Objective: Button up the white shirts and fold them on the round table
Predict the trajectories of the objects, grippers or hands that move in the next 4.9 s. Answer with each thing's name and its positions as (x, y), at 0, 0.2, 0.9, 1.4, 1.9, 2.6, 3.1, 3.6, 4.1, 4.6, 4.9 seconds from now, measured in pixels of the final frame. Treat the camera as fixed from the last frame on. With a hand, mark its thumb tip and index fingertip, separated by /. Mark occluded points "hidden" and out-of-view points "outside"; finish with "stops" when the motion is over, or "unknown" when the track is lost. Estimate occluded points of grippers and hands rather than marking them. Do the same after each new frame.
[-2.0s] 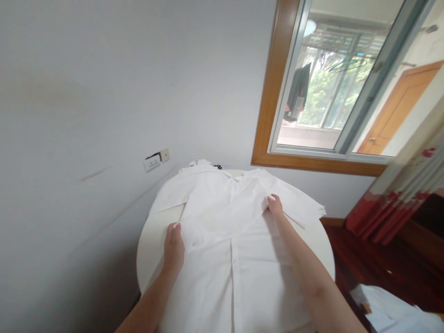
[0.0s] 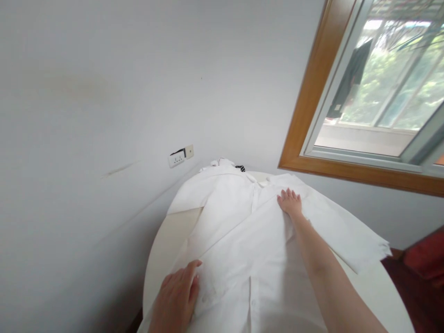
right hand: (279, 196)/(283, 190) (279, 193)/(282, 187) (244, 254)/(241, 235) (279, 233)/(276, 220) (292, 222)/(287, 213) (258, 280)/(260, 254) (313, 293)/(314, 269) (250, 301)/(251, 270) outside/(273, 297) outside/(315, 317) outside/(337, 332)

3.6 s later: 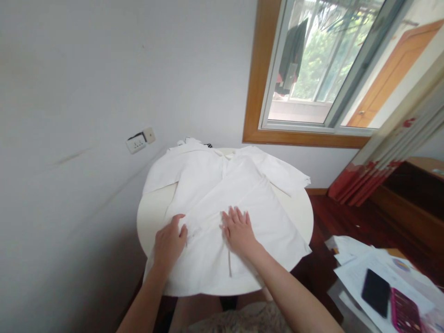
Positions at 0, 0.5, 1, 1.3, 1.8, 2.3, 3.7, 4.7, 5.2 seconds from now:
white long-sleeved button-up shirt: (223, 211) (226, 211) (227, 211) (226, 213) (224, 216) (225, 220) (226, 219) (224, 216) (224, 216)
left hand: (183, 225)/(182, 217) (184, 225)/(183, 216) (184, 225)/(183, 216) (183, 226)/(182, 217) (205, 238)/(212, 223) (187, 265)/(191, 240) (195, 204)/(194, 192) stops
right hand: (224, 226)/(223, 212) (235, 241)/(239, 221) (260, 242)/(264, 223) (272, 245)/(276, 227) (219, 247)/(214, 229) (213, 274)/(208, 243) (213, 280)/(206, 243) (249, 202)/(251, 191) (251, 202)/(252, 193)

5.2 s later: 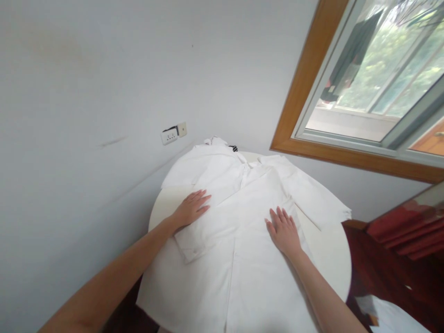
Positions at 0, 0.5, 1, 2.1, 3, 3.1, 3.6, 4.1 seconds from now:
white long-sleeved button-up shirt: (236, 233) (236, 233) (236, 233) (236, 233) (235, 221) (235, 220) (236, 220) (237, 224)
left hand: (208, 208)/(210, 197) (207, 207)/(210, 197) (206, 207)/(210, 197) (175, 180)/(176, 178) (196, 151)/(193, 154) (196, 151)/(190, 154) (181, 159)/(174, 160) (164, 163)/(159, 167)
right hand: (268, 222)/(272, 211) (268, 222)/(271, 211) (269, 222)/(273, 211) (252, 205)/(257, 195) unknown

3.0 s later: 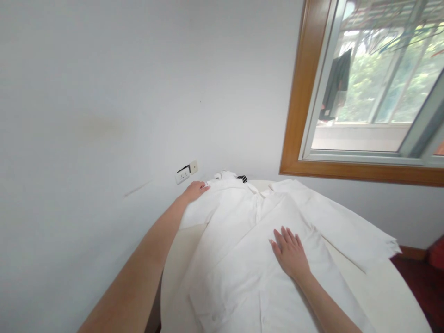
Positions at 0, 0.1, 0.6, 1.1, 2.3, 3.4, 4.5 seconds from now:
white long-sleeved button-up shirt: (258, 266) (258, 264) (259, 266) (261, 271) (263, 299) (261, 275) (260, 275)
left hand: (209, 186)/(206, 189) (209, 187)/(203, 191) (196, 197)/(188, 198) (180, 204)/(175, 208) (168, 207)/(165, 206) (264, 212)/(264, 203) (228, 204)/(233, 191)

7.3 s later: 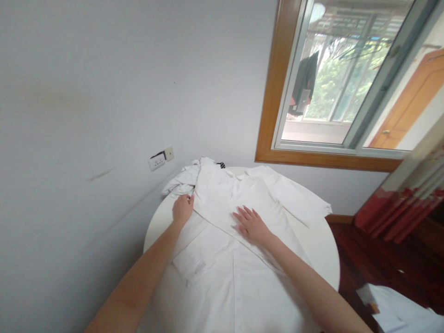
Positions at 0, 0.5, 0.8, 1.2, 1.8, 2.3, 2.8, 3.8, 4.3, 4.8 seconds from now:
left hand: (193, 196)/(190, 198) (191, 199)/(186, 201) (196, 195)/(192, 189) (204, 177)/(198, 179) (202, 171)/(197, 175) (222, 190)/(229, 185) (219, 188)/(222, 181) (205, 202)/(209, 192) (203, 216)/(205, 204) (225, 236)/(230, 220)
right hand: (238, 228)/(234, 215) (234, 231)/(233, 217) (230, 226)/(229, 214) (216, 220)/(214, 208) stops

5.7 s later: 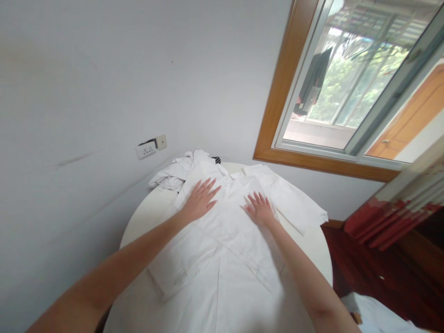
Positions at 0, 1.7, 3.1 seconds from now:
white long-sleeved button-up shirt: (223, 244) (222, 237) (220, 258)
right hand: (247, 208)/(249, 198) (266, 170)/(263, 169) (276, 212)/(266, 207)

